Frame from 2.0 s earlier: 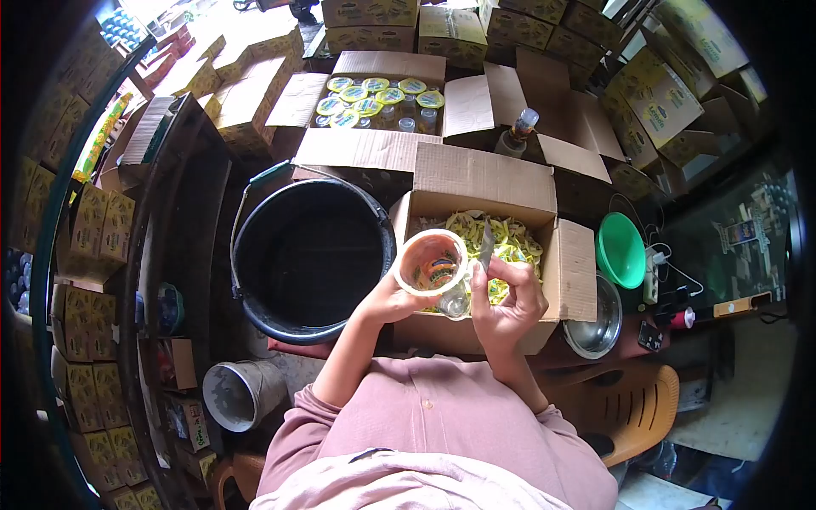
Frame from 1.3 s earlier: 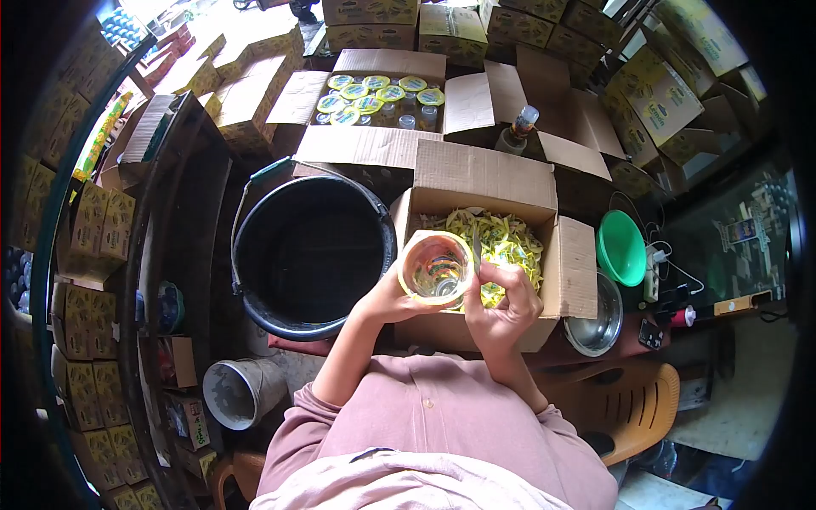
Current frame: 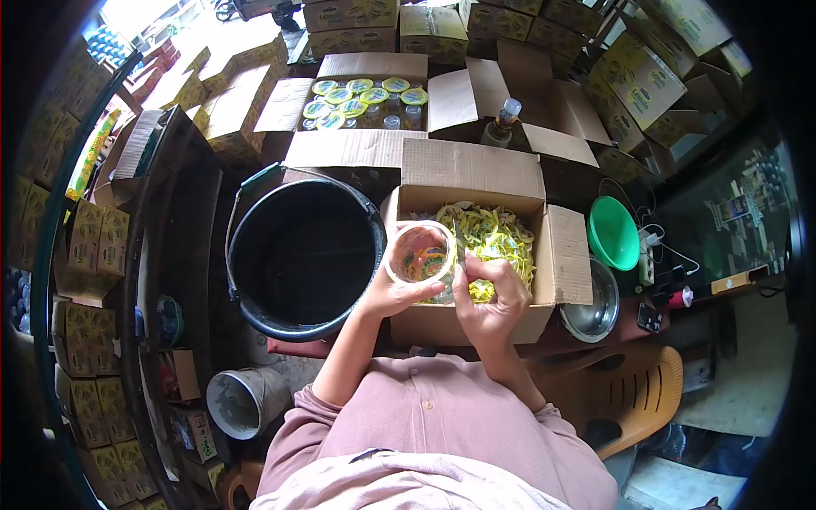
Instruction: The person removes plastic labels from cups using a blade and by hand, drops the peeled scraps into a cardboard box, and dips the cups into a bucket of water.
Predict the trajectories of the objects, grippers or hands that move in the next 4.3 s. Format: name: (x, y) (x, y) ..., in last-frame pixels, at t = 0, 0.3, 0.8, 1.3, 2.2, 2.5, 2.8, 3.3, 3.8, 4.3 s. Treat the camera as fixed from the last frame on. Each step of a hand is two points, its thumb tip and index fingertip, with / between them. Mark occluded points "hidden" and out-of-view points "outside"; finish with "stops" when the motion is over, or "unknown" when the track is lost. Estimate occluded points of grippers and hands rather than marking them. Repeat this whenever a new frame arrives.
clear plastic cup with yellow rim: (423, 259) (423, 255) (425, 247) (421, 256) (408, 256) (402, 260) (390, 262) (391, 265) (364, 279) (367, 276)
flat metal blade: (459, 245) (458, 237) (480, 223) (479, 256) (502, 264) (550, 295) (553, 298) (545, 313) stops
left hand: (444, 292)/(431, 226) (448, 290)/(434, 226) (440, 274)/(435, 217) (401, 246)/(424, 213) (431, 284)/(396, 224) (428, 284)/(382, 229) (427, 282)/(362, 240) (418, 282)/(362, 262) (393, 290)/(348, 275) (391, 288)/(353, 268)
right hand: (461, 270)/(467, 262) (460, 265)/(465, 257) (476, 249)/(483, 242) (494, 268)/(489, 242) (503, 281)/(514, 261) (548, 296)/(565, 285) (548, 298)/(565, 288) (470, 293)/(475, 283) (416, 294)/(412, 288) (429, 287)/(430, 281)

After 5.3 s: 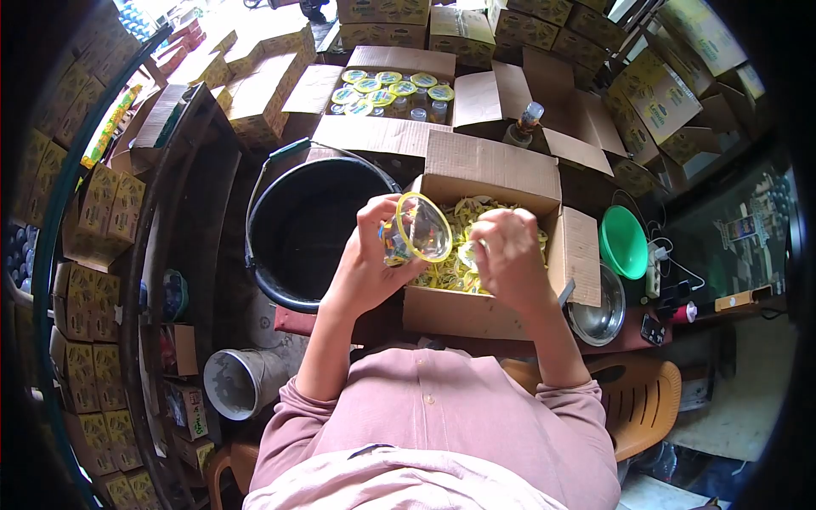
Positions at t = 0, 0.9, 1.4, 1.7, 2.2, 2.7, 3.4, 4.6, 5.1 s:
clear plastic cup with yellow rim: (412, 232) (445, 230) (451, 241) (451, 248) (453, 251) (458, 250) (459, 245) (467, 244) (461, 254)
flat metal blade: (566, 292) (566, 293) (565, 297) (576, 254) (490, 252) (487, 248) (528, 221) hidden hidden
left hand: (425, 259)/(395, 208) (457, 258)/(420, 203) (473, 277)/(427, 214) (468, 286)/(433, 207) (466, 282)/(442, 206) (472, 285)/(450, 206) (475, 292)/(450, 200) (476, 267)/(464, 210) (466, 286)/(459, 218)
right hand: (476, 241)/(479, 235) (555, 297)/(565, 305) (559, 300)/(565, 300) (573, 270)/(579, 266) (522, 269)/(511, 260) (514, 263)/(506, 256) (534, 236)/(539, 227) (504, 238)/(508, 226) (498, 233)/(507, 231)

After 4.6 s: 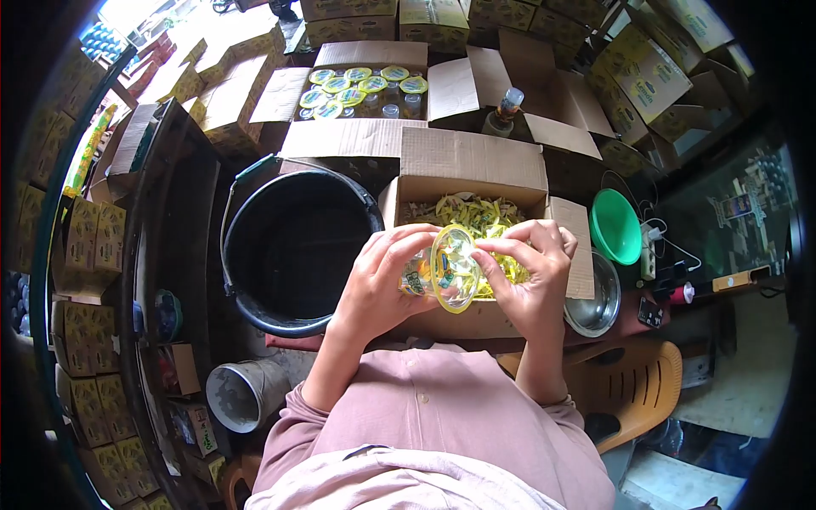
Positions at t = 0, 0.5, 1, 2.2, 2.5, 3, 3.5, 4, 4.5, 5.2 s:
clear plastic cup with yellow rim: (440, 270) (433, 282) (440, 303) (447, 331) (438, 286) (412, 232) (415, 241) (420, 250) (422, 247) (444, 253)
left hand: (452, 293)/(432, 236) (442, 314)/(428, 244) (436, 346)/(449, 262) (421, 368)/(472, 310) (434, 328)/(443, 248) (426, 257)/(396, 205) (425, 255)/(400, 215) (430, 265)/(403, 221) (435, 268)/(404, 220) (458, 278)/(432, 222)
right hand: (480, 259)/(485, 246) (473, 255)/(483, 253) (490, 235)/(500, 233) (459, 215)/(467, 213) (465, 192)/(472, 196) (487, 235)/(488, 231) (458, 253)/(461, 246) (488, 221)/(494, 220) (465, 245)/(471, 243) (549, 271)/(561, 249)

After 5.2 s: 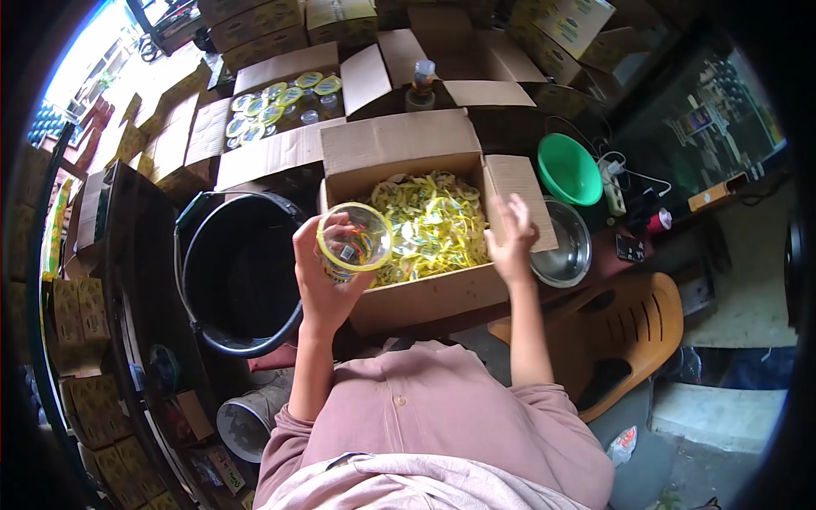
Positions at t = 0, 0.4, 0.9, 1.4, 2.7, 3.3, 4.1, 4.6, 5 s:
clear plastic cup with yellow rim: (351, 242) (391, 241) (382, 235) (269, 258) (424, 45) (423, 82) stops
plastic cup with yellow lemon lid: (310, 117) (310, 117) (310, 117) (310, 117) (310, 117) (310, 117) (310, 117) (307, 111) (276, 111)
left hand: (374, 263)/(327, 216) (415, 258)/(368, 218) (396, 236)/(356, 208) (252, 269)/(261, 242) (222, 316)/(214, 315) (221, 302)/(214, 303) (220, 315)/(219, 318) (219, 319)/(219, 322) (229, 306)/(214, 304)
right hand: (491, 231)/(497, 205) (552, 253)/(555, 252) (568, 253)/(573, 251) (575, 210)/(598, 200) (435, 42)/(451, 37) (410, 97)/(424, 81) (319, 105)/(323, 91) (308, 97)/(316, 91) (306, 110)/(314, 102)

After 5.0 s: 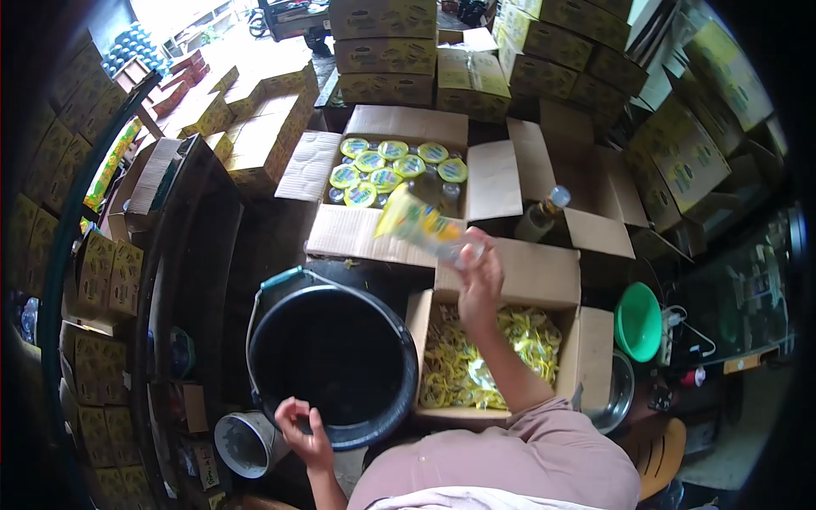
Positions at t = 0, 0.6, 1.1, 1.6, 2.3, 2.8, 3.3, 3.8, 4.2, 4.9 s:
flat metal blade: (572, 410) (572, 410) (574, 398) (506, 383) (324, 417) (342, 425) (350, 428) (334, 429) (339, 425) (353, 410)
plastic cup with yellow lemon lid: (425, 228) (328, 421) (324, 398) (330, 404) (332, 406) (335, 405) (340, 410) (342, 416) stops
left hand: (314, 411)/(296, 402) (303, 428)/(290, 384) (350, 395)/(319, 383) (362, 403)/(319, 389) (362, 407)/(318, 388) (364, 408)/(322, 387) (367, 422)/(343, 393) (368, 428)/(345, 396) stops
right hand: (464, 250)/(468, 235) (534, 419)/(547, 415) (569, 405)/(582, 402) (509, 394)/(518, 374) (367, 426)/(339, 420) (397, 436)/(370, 430) (390, 411)/(361, 428) (373, 412)/(345, 428) (382, 406)/(357, 421) (391, 386)/(369, 400)

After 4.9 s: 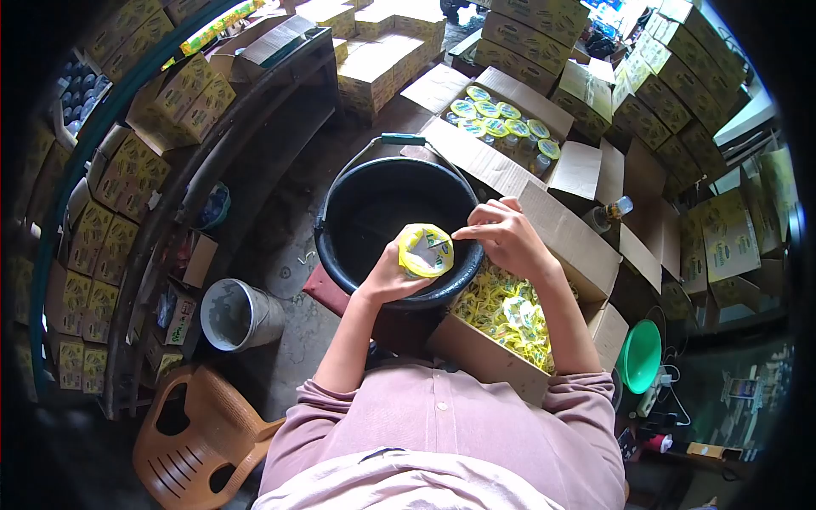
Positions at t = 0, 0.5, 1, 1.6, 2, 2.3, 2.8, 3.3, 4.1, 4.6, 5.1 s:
flat metal blade: (440, 242) (525, 259) (519, 287) (529, 292) (531, 294) (530, 296) (524, 284) (483, 252) (556, 304) (597, 353) (591, 373)
plastic cup with yellow lemon lid: (425, 251) (419, 238) (381, 235) (384, 195) (374, 231) (368, 251) (373, 216) (420, 230) (338, 259) (372, 232) (478, 253)
left hand: (439, 274)/(436, 236) (435, 255)/(428, 230) (401, 255)/(397, 221) (404, 206)/(408, 169) (384, 250)/(384, 218) (377, 276)/(372, 236) (400, 231)/(386, 202) (425, 253)/(415, 205) (341, 280)/(344, 236) (391, 247)/(360, 214) (481, 230)/(484, 217)
right hand: (479, 238)/(459, 239) (535, 268)/(532, 254) (530, 304)/(533, 288) (539, 308)/(543, 294) (541, 312)/(543, 297) (541, 314)/(544, 299) (532, 304)/(539, 287) (493, 275)/(495, 260) (555, 323)/(565, 310) (593, 364)/(600, 356) (592, 377)/(599, 369)

